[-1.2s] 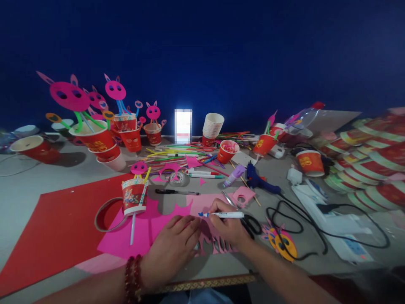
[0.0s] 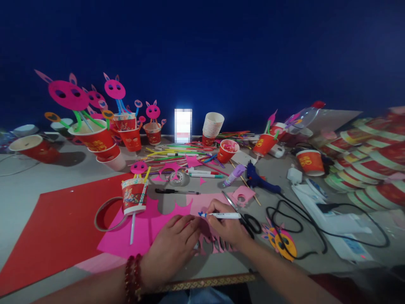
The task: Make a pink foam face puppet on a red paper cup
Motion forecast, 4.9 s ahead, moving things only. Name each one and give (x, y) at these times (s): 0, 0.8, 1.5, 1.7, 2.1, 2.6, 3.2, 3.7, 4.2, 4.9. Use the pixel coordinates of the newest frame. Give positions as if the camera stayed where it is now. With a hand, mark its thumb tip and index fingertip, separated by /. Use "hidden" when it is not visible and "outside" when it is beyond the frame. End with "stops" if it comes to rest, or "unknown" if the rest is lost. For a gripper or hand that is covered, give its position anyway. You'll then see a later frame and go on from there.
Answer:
white marker with blue tip: (222, 215) (223, 214) (236, 213) (232, 235) (236, 251) (232, 225) stops
left hand: (198, 249)/(202, 229) (198, 249)/(202, 230) (198, 248)/(201, 230) (197, 249)/(202, 230) (198, 248)/(202, 229) (204, 258)/(209, 236) stops
right hand: (210, 214)/(210, 219) (212, 213)/(213, 219) (222, 205)/(218, 200) (221, 218)/(211, 209) (221, 233)/(210, 222) (217, 222)/(220, 229) (215, 222)/(217, 230) (217, 222)/(220, 230) (218, 220)/(221, 229) (215, 223)/(219, 231)

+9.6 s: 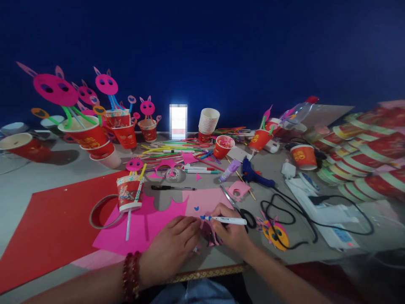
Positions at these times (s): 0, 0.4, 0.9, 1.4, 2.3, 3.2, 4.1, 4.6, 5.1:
white marker with blue tip: (227, 220) (227, 220) (230, 218) (231, 220) (218, 241) (232, 244) (199, 180) stops
left hand: (199, 252)/(204, 229) (200, 253)/(203, 231) (199, 253)/(203, 231) (194, 246)/(202, 233) (190, 236)/(195, 237) (214, 241)/(202, 246) (190, 180)/(187, 179) (193, 198)/(195, 194) (190, 230)/(194, 228)
right hand: (212, 217)/(216, 225) (213, 215)/(216, 224) (215, 213)/(216, 220) (219, 214)/(218, 213) (208, 244)/(206, 245) (239, 250)/(221, 257) (252, 208)/(243, 204) (251, 204)/(246, 200) (210, 217)/(202, 216)

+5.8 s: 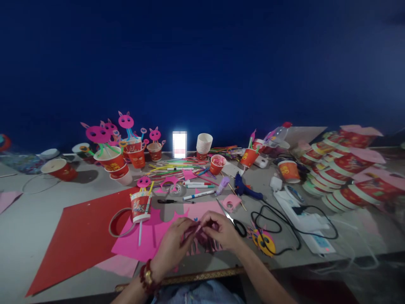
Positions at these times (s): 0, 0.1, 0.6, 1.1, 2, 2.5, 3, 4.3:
left hand: (195, 233)/(200, 227) (196, 230)/(201, 227) (198, 223)/(195, 230) (194, 236)/(198, 230) (191, 243)/(198, 241) (194, 222)/(193, 220) (191, 223)/(192, 219) (192, 241)/(198, 243)
right hand: (204, 227)/(202, 227) (203, 227)/(203, 229) (207, 221)/(205, 220) (210, 224)/(209, 224) (203, 219)/(196, 219) (199, 223)/(197, 225) (199, 223)/(200, 224) (243, 203)/(242, 207)

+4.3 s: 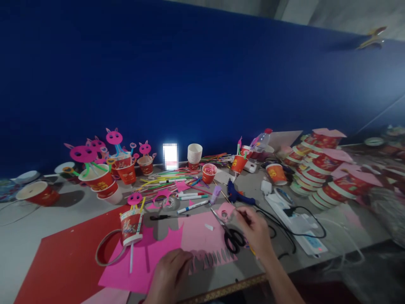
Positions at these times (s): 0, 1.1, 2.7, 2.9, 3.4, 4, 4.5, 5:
roll of white tape: (112, 247) (112, 247) (112, 237) (186, 255) (189, 255) (190, 250) stops
left hand: (189, 259)/(194, 260) (189, 257)/(194, 264) (114, 254)/(110, 246) (185, 266)/(186, 267) (176, 262)/(181, 267) (191, 266)/(196, 271) (189, 269)/(197, 279) (187, 269)/(195, 278)
right hand: (236, 212)/(235, 215) (245, 222)/(240, 217) (213, 240)/(207, 233) (198, 256)/(187, 244) (199, 245)/(195, 244) (197, 240)/(194, 231) (193, 240)/(192, 246) (197, 235)/(200, 246)

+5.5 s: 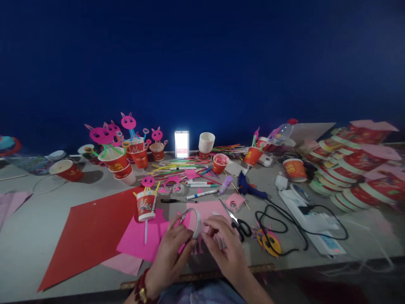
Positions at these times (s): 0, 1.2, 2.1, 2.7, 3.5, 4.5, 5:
roll of white tape: (190, 224) (188, 228) (182, 239) (188, 241) (188, 241) (189, 224) (190, 225)
left hand: (192, 241)/(194, 249) (189, 233)/(193, 240) (182, 251)/(188, 253) (186, 258)/(197, 256) (185, 258)/(197, 256) (193, 239)/(200, 237) (190, 238)/(198, 237)
right hand: (207, 234)/(203, 224) (199, 233)/(199, 229) (213, 219)/(213, 221) (201, 220)/(201, 223) (201, 222)/(197, 215) (204, 233)/(201, 236) (203, 233)/(200, 236)

